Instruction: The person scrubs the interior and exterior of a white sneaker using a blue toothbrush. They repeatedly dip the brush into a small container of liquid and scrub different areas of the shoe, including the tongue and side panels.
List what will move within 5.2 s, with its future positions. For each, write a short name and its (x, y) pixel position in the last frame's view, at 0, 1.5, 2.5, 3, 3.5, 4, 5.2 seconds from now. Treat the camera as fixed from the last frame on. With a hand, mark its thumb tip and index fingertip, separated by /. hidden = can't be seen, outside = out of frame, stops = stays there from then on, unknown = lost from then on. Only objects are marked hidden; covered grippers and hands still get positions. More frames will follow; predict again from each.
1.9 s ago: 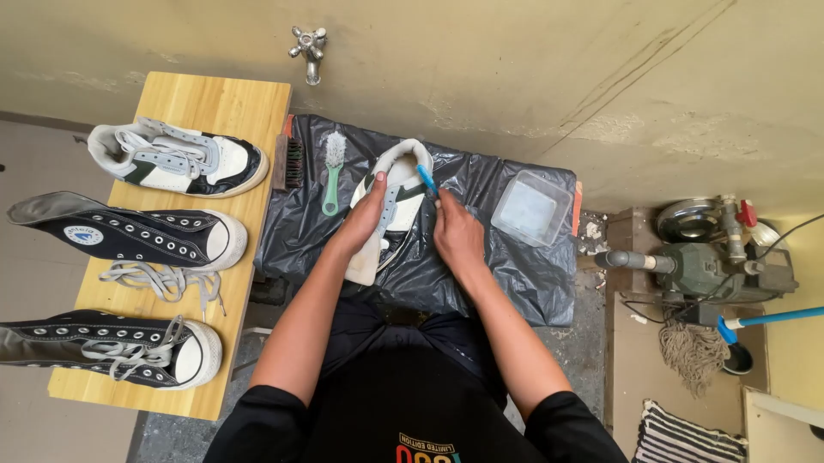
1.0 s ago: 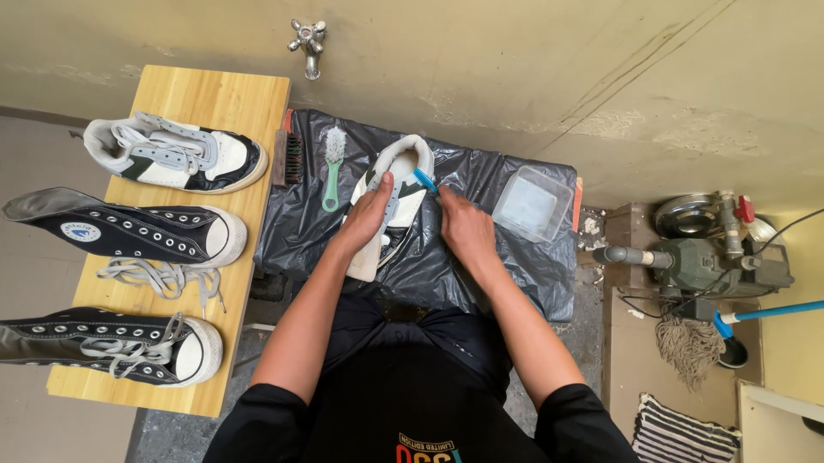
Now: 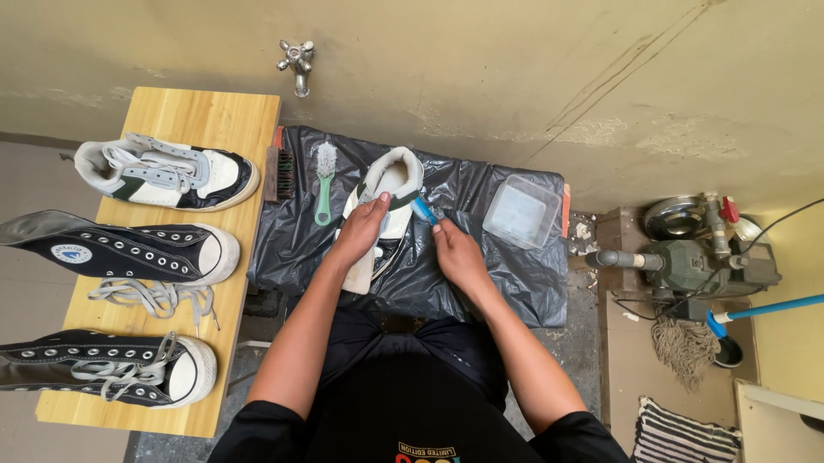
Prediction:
blue toothbrush: (426, 212) (425, 187) (417, 196) (410, 169) (409, 177) (409, 265) (365, 203)
left hand: (383, 192)/(394, 212) (396, 215)/(397, 195) (371, 214)/(337, 181) (350, 189)/(355, 191) (357, 201)/(354, 200) (341, 192)/(341, 181) (357, 211)/(341, 185)
right hand: (436, 230)/(431, 235) (436, 204)/(434, 206) (394, 222)/(417, 207) (407, 200)/(410, 177) (410, 219)/(416, 181) (424, 300)/(414, 283) (365, 251)/(374, 242)

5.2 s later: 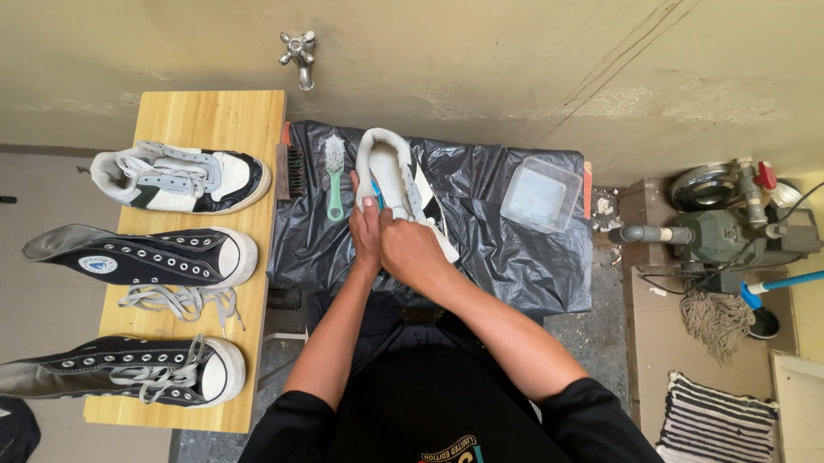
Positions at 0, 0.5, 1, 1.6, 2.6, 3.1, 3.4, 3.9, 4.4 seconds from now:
white sneaker without laces: (399, 193) (409, 186) (402, 187) (405, 193) (408, 179) (399, 193) (397, 179) (399, 193) (403, 197)
blue toothbrush: (379, 195) (383, 169) (398, 179) (389, 201) (391, 171) (385, 200) (387, 172) (386, 199) (385, 199)
left hand: (371, 203)/(352, 177) (375, 186)/(389, 204) (373, 188)/(383, 201) (376, 188)/(379, 196) (378, 193)/(387, 186) (373, 198)/(354, 169) (374, 198)/(357, 166) (368, 200)/(355, 169) (376, 203)/(362, 169)
right hand: (381, 244)/(390, 235) (384, 205)/(389, 182) (414, 217)/(413, 197) (404, 233)/(401, 216) (396, 207)/(401, 188) (404, 249)/(396, 226) (394, 216)/(397, 191) (411, 248)/(402, 224) (389, 246)/(390, 225)

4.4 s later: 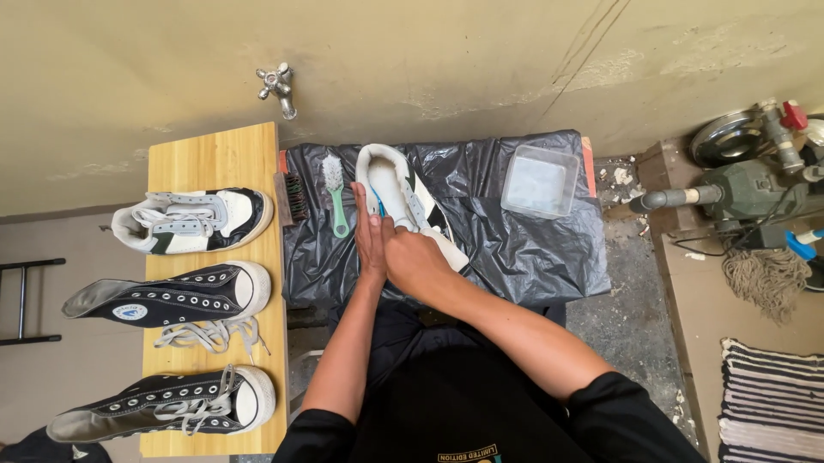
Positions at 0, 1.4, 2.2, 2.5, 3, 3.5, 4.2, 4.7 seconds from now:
blue toothbrush: (381, 211) (558, 180) (514, 184) (393, 197) (376, 178) (401, 211) (402, 217) (384, 193)
right hand: (391, 257)/(390, 235) (570, 221)/(562, 199) (530, 230)/(522, 201) (414, 244)/(404, 214) (381, 222)/(383, 195) (420, 247)/(417, 234) (426, 249)/(425, 244) (405, 221)/(399, 211)

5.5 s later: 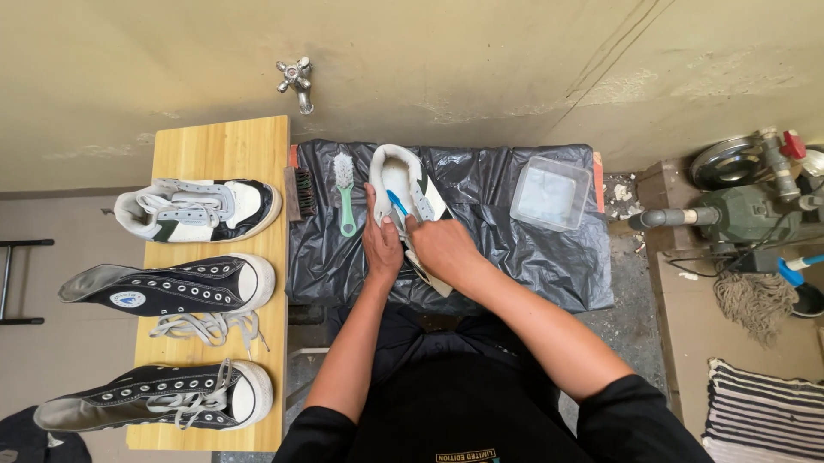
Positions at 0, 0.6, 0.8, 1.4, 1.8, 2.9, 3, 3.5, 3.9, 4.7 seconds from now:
blue toothbrush: (399, 205) (387, 186) (395, 202) (394, 184) (409, 227) (405, 195) (394, 181) (424, 236) (392, 177) (400, 176)
right hand: (423, 240)/(420, 238) (401, 221)/(396, 206) (418, 235)/(411, 221) (416, 228)/(413, 217) (437, 265)/(432, 258) (424, 236)/(427, 230) (407, 214)/(404, 198) (447, 265)/(444, 255) (393, 219)/(401, 195) (405, 210)/(407, 197)

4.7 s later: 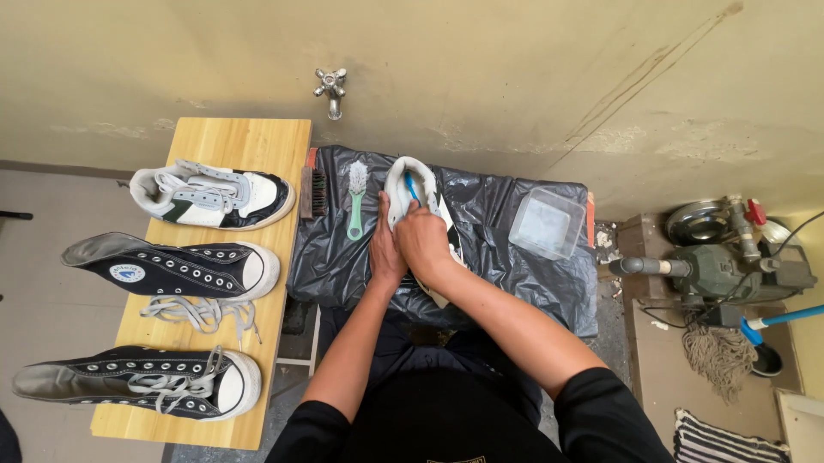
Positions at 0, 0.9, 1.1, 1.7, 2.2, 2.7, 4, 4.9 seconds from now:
white sneaker without laces: (417, 201) (416, 214) (420, 224) (419, 221) (435, 233) (430, 222) (419, 222) (428, 218)
blue toothbrush: (412, 189) (410, 203) (427, 239) (415, 219) (433, 248) (417, 227) (415, 219) (409, 223)
left hand: (396, 227)/(383, 194) (394, 225)/(383, 193) (394, 224)/(382, 193) (394, 226)/(384, 194) (405, 220)/(421, 228) (400, 218)/(411, 208) (390, 216)/(398, 199) (405, 210)/(408, 208)
right hand: (413, 221)/(416, 209) (425, 243)/(420, 224) (449, 276)/(439, 259) (434, 256)/(426, 241) (459, 275)/(441, 262) (438, 259)/(424, 241) (434, 254)/(424, 233) (425, 257)/(416, 237)

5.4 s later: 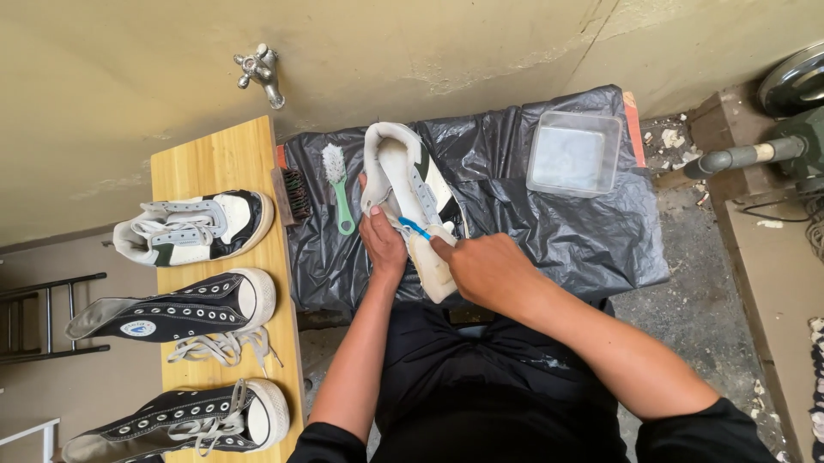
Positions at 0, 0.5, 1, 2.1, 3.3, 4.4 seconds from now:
blue toothbrush: (416, 229) (398, 204) (406, 208) (395, 205) (396, 217) (394, 210)
left hand: (368, 198)/(389, 195) (369, 200)/(373, 178) (371, 196)/(379, 178) (365, 205)/(358, 177) stops
right hand: (460, 265)/(438, 245) (431, 238)/(416, 220) (440, 246)/(425, 227) (422, 232)/(408, 215) (412, 239)/(401, 220) (406, 242)/(397, 222)

